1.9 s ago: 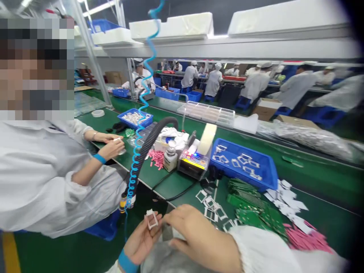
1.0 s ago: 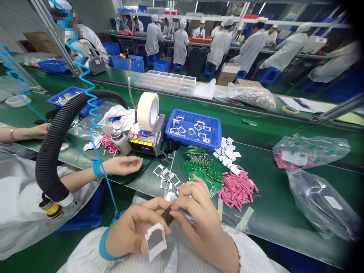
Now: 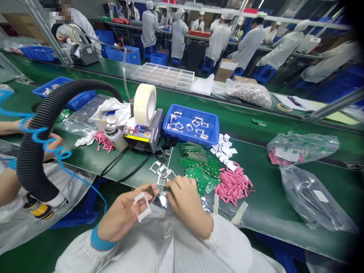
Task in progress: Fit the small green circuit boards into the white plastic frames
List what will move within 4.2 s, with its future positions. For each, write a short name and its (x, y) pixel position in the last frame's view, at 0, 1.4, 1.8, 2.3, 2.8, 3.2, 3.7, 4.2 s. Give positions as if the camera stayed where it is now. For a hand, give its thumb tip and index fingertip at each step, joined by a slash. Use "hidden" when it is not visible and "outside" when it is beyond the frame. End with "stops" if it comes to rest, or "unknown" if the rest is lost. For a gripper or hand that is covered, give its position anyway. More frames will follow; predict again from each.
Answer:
white plastic frame: (142, 206) (157, 230) (159, 225) (146, 203) (144, 225) (136, 221) (157, 212) (166, 223)
dark glass display panel: (161, 189) (166, 204) (166, 201) (155, 187) (155, 197) (157, 201) (161, 200) (166, 223)
left hand: (137, 205)/(151, 197) (153, 242)/(172, 224) (156, 238)/(173, 217) (141, 200)/(156, 196) (136, 233)/(157, 217) (128, 217)/(153, 214) (160, 192)/(171, 206) (170, 199)/(180, 221)
right hand: (167, 191)/(165, 187) (172, 192)/(172, 198) (170, 190)/(172, 195) (166, 195)/(165, 201) (163, 202)/(162, 184) (161, 207)/(160, 189) (171, 200)/(165, 201) (177, 231)/(157, 217)

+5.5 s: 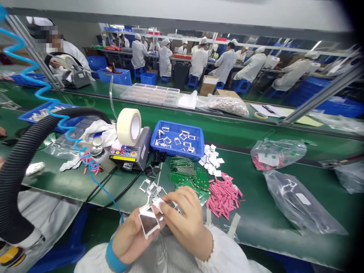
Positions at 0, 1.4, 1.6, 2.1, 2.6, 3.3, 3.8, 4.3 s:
white plastic frame: (148, 222) (124, 226) (134, 227) (142, 210) (150, 206) (155, 210) (151, 213) (137, 207)
dark glass display panel: (148, 223) (124, 226) (134, 227) hidden hidden hidden hidden hidden
white square backing plate: (158, 204) (140, 208) (146, 207) (143, 207) (149, 204) (154, 209) (151, 212) (137, 205)
pink rubber strip: hidden hidden hidden hidden hidden (212, 198) (154, 221) (143, 212)
left hand: (139, 213)/(153, 206) (115, 225)/(135, 217) (125, 228)/(145, 219) (139, 214)/(148, 196) (145, 199)/(153, 197) (148, 203)/(159, 201) (147, 210)/(158, 203) (129, 207)/(143, 193)
right hand: (166, 206)/(159, 208) (151, 205)/(149, 209) (153, 198)/(146, 203) (150, 215)/(143, 211) (174, 204)/(171, 198) (209, 196)/(209, 199) (164, 210)/(159, 215) (138, 216)/(142, 203)

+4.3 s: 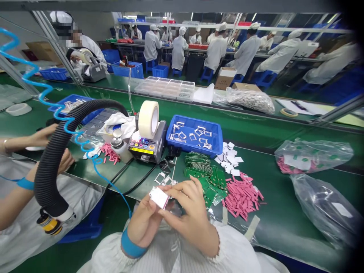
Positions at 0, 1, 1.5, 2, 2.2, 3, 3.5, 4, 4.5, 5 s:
white plastic frame: (159, 199) (81, 218) (87, 213) (126, 193) (132, 194) (127, 201) (121, 202) (128, 201) (123, 203) (128, 201)
dark glass display panel: hidden (81, 218) (87, 213) (126, 193) (132, 194) (127, 200) (121, 201) (128, 201) (123, 202) (128, 200)
piece of clear tape: hidden (148, 159) (141, 175) (165, 217) (169, 211) hidden hidden hidden hidden hidden
piece of clear tape: hidden hidden hidden hidden hidden hidden hidden hidden (145, 160) (169, 214)
left hand: (152, 198)/(164, 186) (80, 220)/(82, 209) (86, 217)/(87, 205) (124, 194)/(125, 183) (129, 197)/(130, 185) (124, 202)/(125, 189) (119, 203)/(120, 190) (126, 203)/(127, 194) (120, 206)/(120, 196) (125, 203)/(126, 192)
right hand: (160, 208)/(164, 196) (149, 157)/(150, 163) (143, 172)/(148, 178) (168, 214)/(168, 220) (174, 209)/(172, 212) (150, 156)/(149, 160) (151, 210)/(155, 213) (176, 206)/(171, 206) (146, 156)/(143, 161) (173, 221)/(176, 226)

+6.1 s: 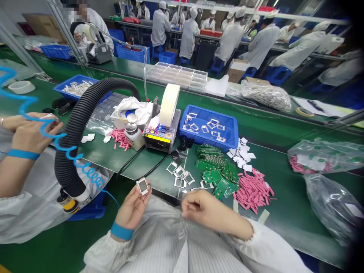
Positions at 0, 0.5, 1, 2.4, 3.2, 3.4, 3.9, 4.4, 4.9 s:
white plastic frame: (143, 186) (144, 187) (137, 187) (134, 187) (147, 190) (150, 192) (144, 188) (149, 178) (180, 184)
dark glass display panel: (143, 186) (144, 186) (137, 186) (134, 187) (147, 190) (150, 191) (144, 188) (148, 177) (181, 185)
left hand: (140, 188)/(142, 177) (141, 187)/(143, 176) (136, 190)/(137, 176) (132, 189)/(133, 178) (144, 191)/(146, 184) (148, 191)/(150, 183) (142, 189)/(143, 182) (146, 178)/(147, 169) (177, 184)/(177, 173)
right hand: (184, 213)/(186, 216) (177, 186)/(178, 180) (165, 143)/(164, 148) (166, 162)/(171, 171) (184, 168)/(185, 173) (179, 160)/(177, 163) (167, 147)/(168, 152) (164, 170)/(168, 175) (187, 180)/(188, 187)

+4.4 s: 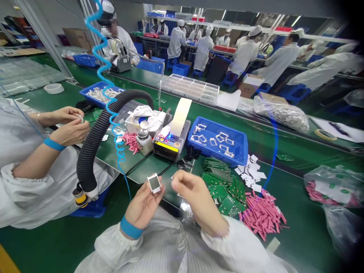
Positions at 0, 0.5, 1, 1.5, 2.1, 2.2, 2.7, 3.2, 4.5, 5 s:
white plastic frame: (154, 184) (186, 194) (187, 192) (184, 195) (193, 202) (196, 204) (201, 201) (211, 203) hidden hidden
dark glass display panel: (154, 183) (186, 195) (187, 193) hidden hidden hidden hidden hidden hidden hidden
white square backing plate: hidden hidden hidden hidden (193, 202) (196, 203) (201, 200) (211, 203) hidden hidden
pink rubber strip: hidden hidden hidden hidden (194, 209) (198, 211) (204, 209) (215, 212) hidden hidden
small green circuit board: hidden hidden hidden hidden (236, 209) (236, 209) (232, 209) (250, 196) (271, 144) (281, 144)
left hand: (152, 183)/(154, 175) (183, 194)/(183, 182) (184, 191)/(184, 180) (185, 200)/(189, 197) (189, 194)/(198, 190) (192, 195)/(201, 193) (197, 195)/(204, 189) (208, 200)/(212, 192) (194, 182)/(195, 177) unknown
right hand: (171, 178)/(174, 183) (192, 191)/(193, 198) (194, 186)/(193, 192) (183, 222)/(182, 194) (228, 206)/(232, 194) (229, 209)/(234, 198) (227, 209)/(233, 203) (255, 201)/(254, 190) (272, 156)/(271, 153) (284, 136)/(285, 132)

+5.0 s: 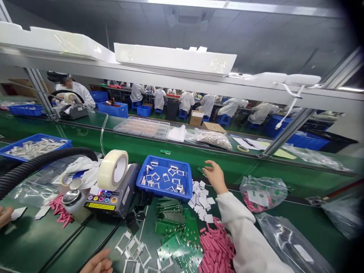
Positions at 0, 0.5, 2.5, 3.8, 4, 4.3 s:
right hand: (202, 164)/(204, 160) outside/(219, 229) (141, 257)/(140, 257) (140, 264)/(137, 268) stops

